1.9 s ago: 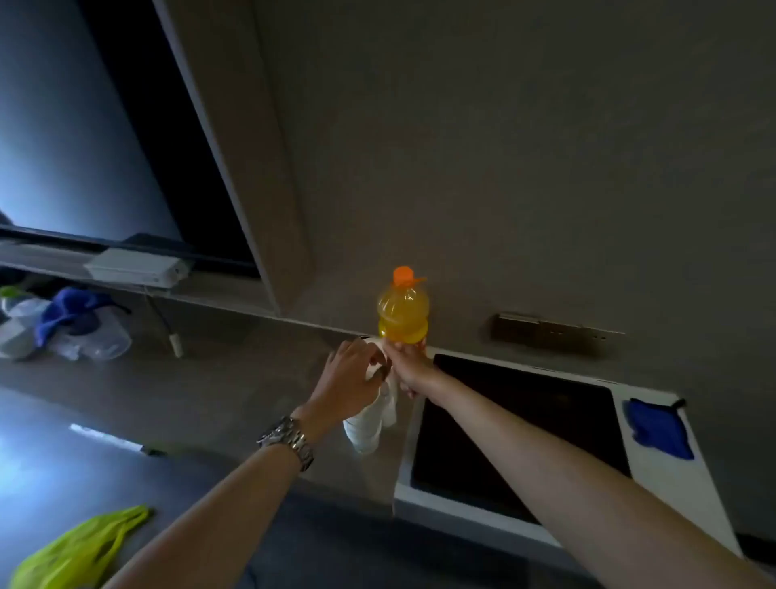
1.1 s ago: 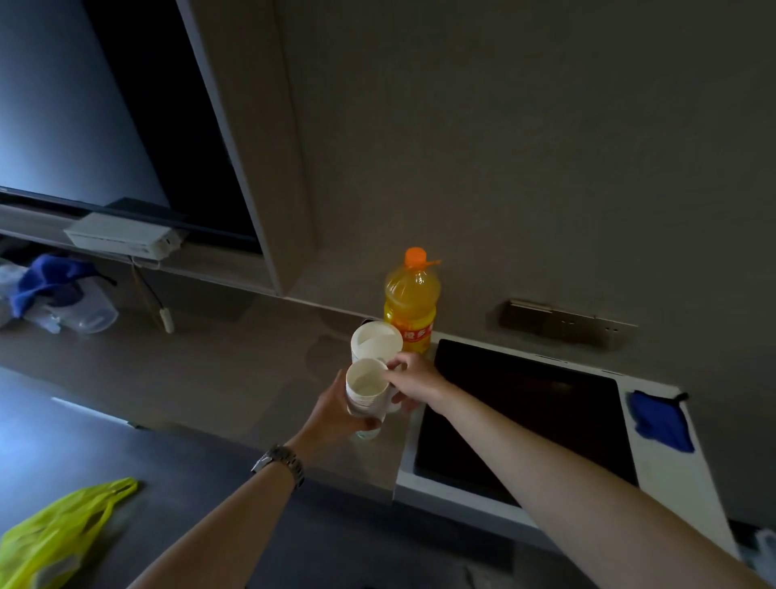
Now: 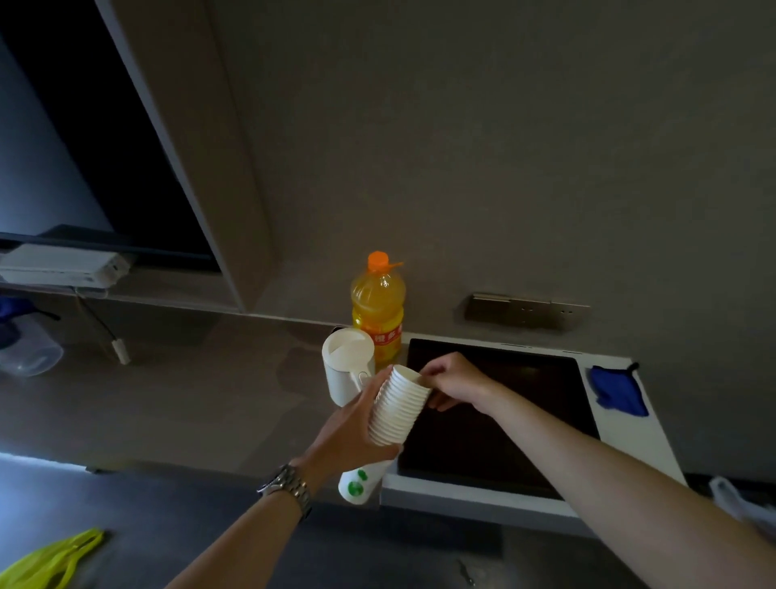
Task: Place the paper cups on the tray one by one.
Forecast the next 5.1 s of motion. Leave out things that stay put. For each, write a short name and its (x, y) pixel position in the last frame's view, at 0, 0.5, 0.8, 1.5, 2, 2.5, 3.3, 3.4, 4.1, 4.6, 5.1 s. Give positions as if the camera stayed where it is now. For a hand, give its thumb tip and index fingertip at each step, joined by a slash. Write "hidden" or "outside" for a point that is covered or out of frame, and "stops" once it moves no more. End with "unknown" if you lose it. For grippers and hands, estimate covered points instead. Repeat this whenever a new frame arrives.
stack of white paper cups: (383, 432) (403, 435) (417, 419) (424, 400) (414, 389) (407, 391) (426, 394) (428, 394) (427, 406) stops
white paper cup: hidden hidden (449, 369) (439, 342) (427, 347) stops
left hand: (406, 448)/(392, 364) (424, 448)/(421, 373) (434, 431)/(433, 359) (444, 408)/(421, 339) (433, 397)/(416, 331) (428, 399)/(411, 332) (449, 404)/(444, 342) (450, 404)/(447, 343) (448, 411)/(442, 348) stops
right hand: (418, 380)/(416, 383) (445, 392)/(442, 389) (456, 365)/(454, 364) (456, 338)/(458, 333) (444, 349)/(445, 343) (443, 335)/(450, 344) (455, 359)/(454, 359) (458, 360)/(456, 360) (492, 338)/(491, 339) (475, 352)/(478, 352) (486, 341)/(490, 352)

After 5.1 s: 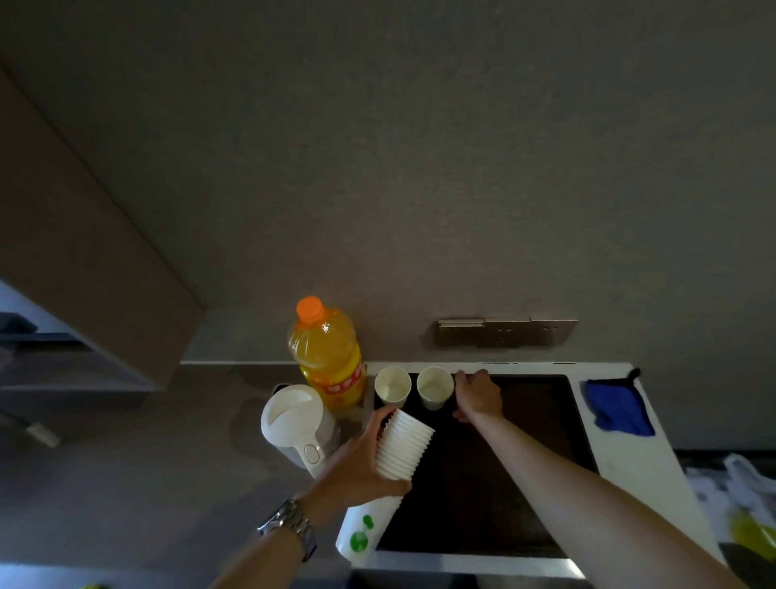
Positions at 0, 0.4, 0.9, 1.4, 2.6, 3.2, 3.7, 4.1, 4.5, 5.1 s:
stack of white paper cups: (384, 486) (406, 468) (422, 472) (418, 488) (419, 475) (428, 474) (429, 489) stops
white paper cup: hidden hidden hidden (499, 376) (478, 388) stops
white paper cup: hidden hidden hidden hidden hidden hidden (485, 424) (527, 375) (527, 383) (519, 390)
left hand: (411, 486)/(395, 404) (436, 476)/(421, 398) (450, 483)/(440, 400) (449, 497)/(442, 412) (448, 482)/(432, 402) (457, 488)/(445, 407) (461, 502)/(457, 421) stops
right hand: (460, 372)/(466, 383) (436, 388)/(437, 401) (451, 409)/(455, 414) (523, 364)/(524, 363) (502, 372)/(506, 384) (456, 421)/(456, 422) (489, 412)/(486, 409) (546, 377)/(553, 377) (544, 387)/(548, 387) (534, 395)/(538, 392)

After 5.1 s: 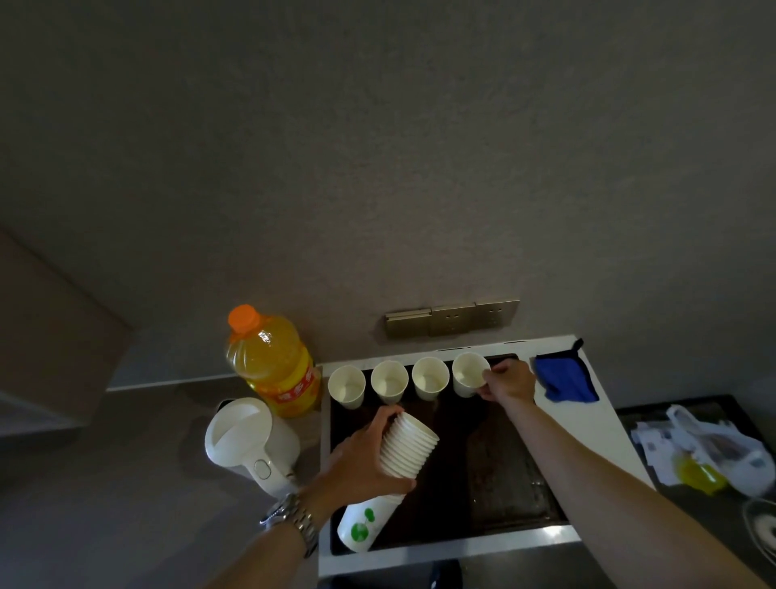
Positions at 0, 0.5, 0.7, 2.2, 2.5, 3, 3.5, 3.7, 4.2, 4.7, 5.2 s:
stack of white paper cups: (388, 481) (386, 485) (385, 489) (423, 477) (417, 488) (428, 483) (423, 481) (422, 481) (420, 485) (411, 483) (384, 488)
white paper cup: hidden hidden hidden hidden (494, 381) (528, 368) (511, 378) stops
left hand: (418, 488)/(406, 412) (417, 493)/(405, 416) (416, 497)/(403, 418) (454, 487)/(446, 407) (449, 498)/(440, 419) (460, 492)/(447, 413) (454, 488)/(441, 412) (454, 489)/(439, 414) (452, 493)/(437, 417) (443, 490)/(427, 414) (417, 495)/(404, 425)
right hand: (485, 376)/(489, 372) (484, 381)/(487, 378) (484, 380)/(489, 378) (454, 420)/(455, 413) (517, 369)/(517, 364) (548, 382)/(548, 373) (521, 392)/(528, 385) (520, 389)/(528, 384) (522, 387)/(528, 383) (533, 360)/(550, 366) (406, 433)/(404, 428)

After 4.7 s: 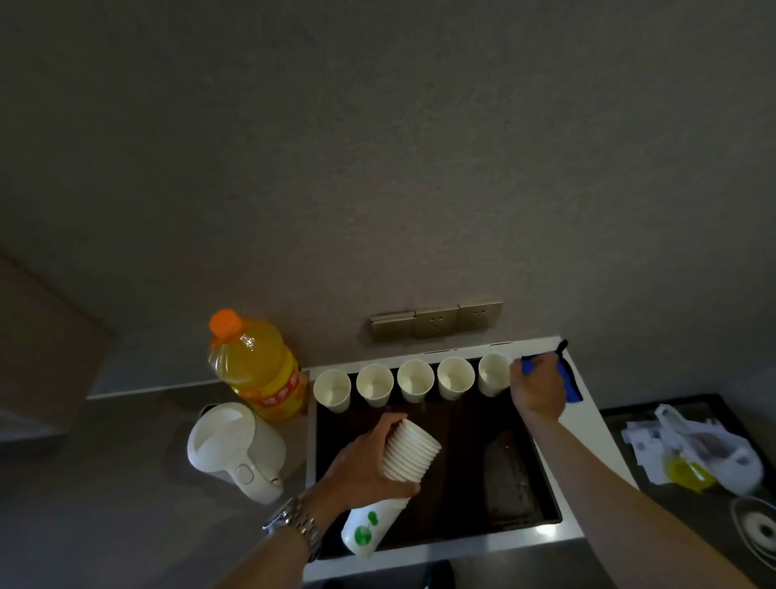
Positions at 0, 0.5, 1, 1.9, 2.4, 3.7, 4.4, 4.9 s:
stack of white paper cups: (392, 486) (365, 490) (341, 495) (308, 538) (305, 543) (337, 521) (332, 524) (327, 528)
left hand: (423, 491)/(409, 416) (397, 497)/(386, 427) (371, 497)/(357, 428) (340, 530)/(321, 462) (335, 535)/(315, 468) (372, 514)/(356, 452) (364, 515)/(342, 458) (359, 522)/(338, 460)
right hand: (515, 361)/(532, 367) (388, 436)/(387, 430) (368, 432)/(365, 430) (359, 430)/(360, 424) (351, 422)/(360, 424) (386, 428)/(383, 426) (406, 418)/(408, 418) (395, 414)/(403, 420)

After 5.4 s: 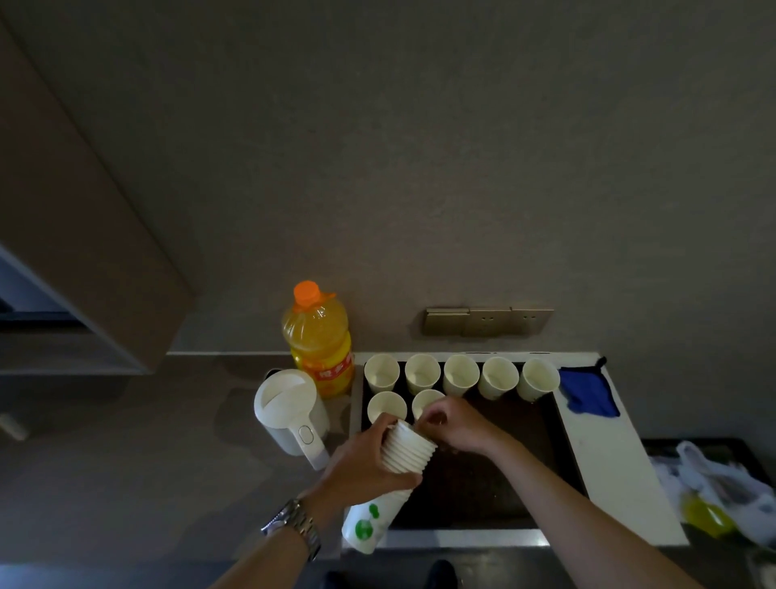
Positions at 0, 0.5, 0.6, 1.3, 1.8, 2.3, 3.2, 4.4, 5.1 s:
stack of white paper cups: (389, 486) (399, 487) (394, 494) (403, 494) (399, 496) (401, 492) (411, 490) (418, 495) (434, 477)
white paper cup: hidden (435, 434) (443, 425) (480, 411) (468, 410) (473, 406) stops
white paper cup: hidden hidden hidden hidden hidden hidden (474, 418) (513, 416) (523, 413)
left hand: (423, 480)/(403, 426) (432, 486)/(418, 428) (429, 489)/(414, 434) (436, 491)/(420, 437) (433, 493)/(416, 439) (435, 492)/(418, 439) (448, 493)/(434, 436) (455, 500)/(440, 445) (470, 486)/(447, 427)
right hand: (416, 425)/(420, 432) (434, 423)/(436, 426) (454, 404)/(453, 407) (499, 406)/(500, 409) (486, 408)/(492, 410) (427, 428)/(432, 438) (488, 402)/(490, 400) (524, 416)/(533, 423) (459, 434)/(465, 442)

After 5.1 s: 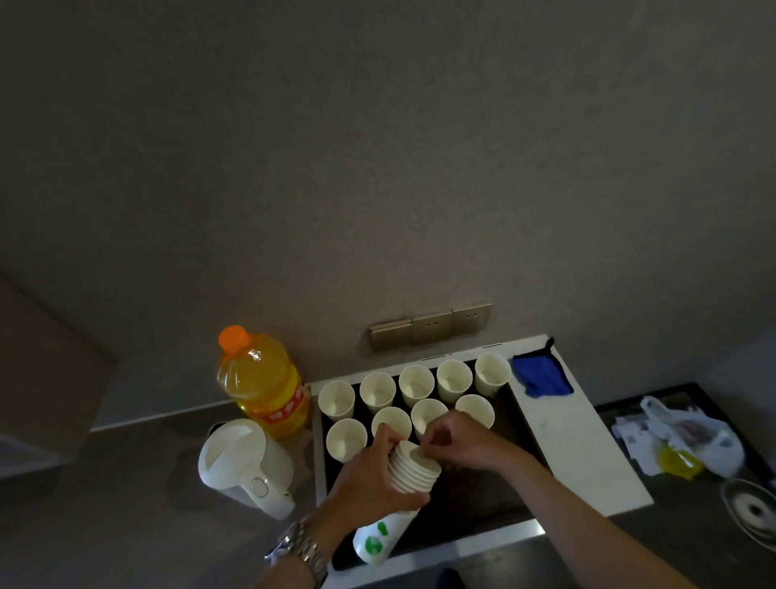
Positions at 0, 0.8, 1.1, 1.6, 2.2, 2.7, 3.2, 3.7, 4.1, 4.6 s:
stack of white paper cups: (396, 502) (397, 518) (405, 522) (411, 522) (403, 524) (402, 507) (405, 506) (385, 531) (350, 545) (338, 545)
white paper cup: hidden (473, 386) (520, 388) (514, 408) (505, 404) stops
left hand: (432, 503)/(403, 445) (434, 512)/(404, 460) (443, 519)/(414, 464) (448, 520)/(419, 464) (439, 520)/(411, 466) (435, 504)/(411, 452) (437, 501)/(413, 447) (417, 523)/(389, 469) (381, 538)/(351, 478) (371, 523)/(345, 485)
right hand: (416, 450)/(424, 456) (499, 377)/(500, 378) (550, 398)/(547, 401) (537, 419)/(536, 423) (522, 406)/(534, 413) (421, 427)/(429, 436) (416, 464)/(425, 462) (397, 481)/(407, 478) (368, 489)/(376, 487) (371, 496)/(367, 495)

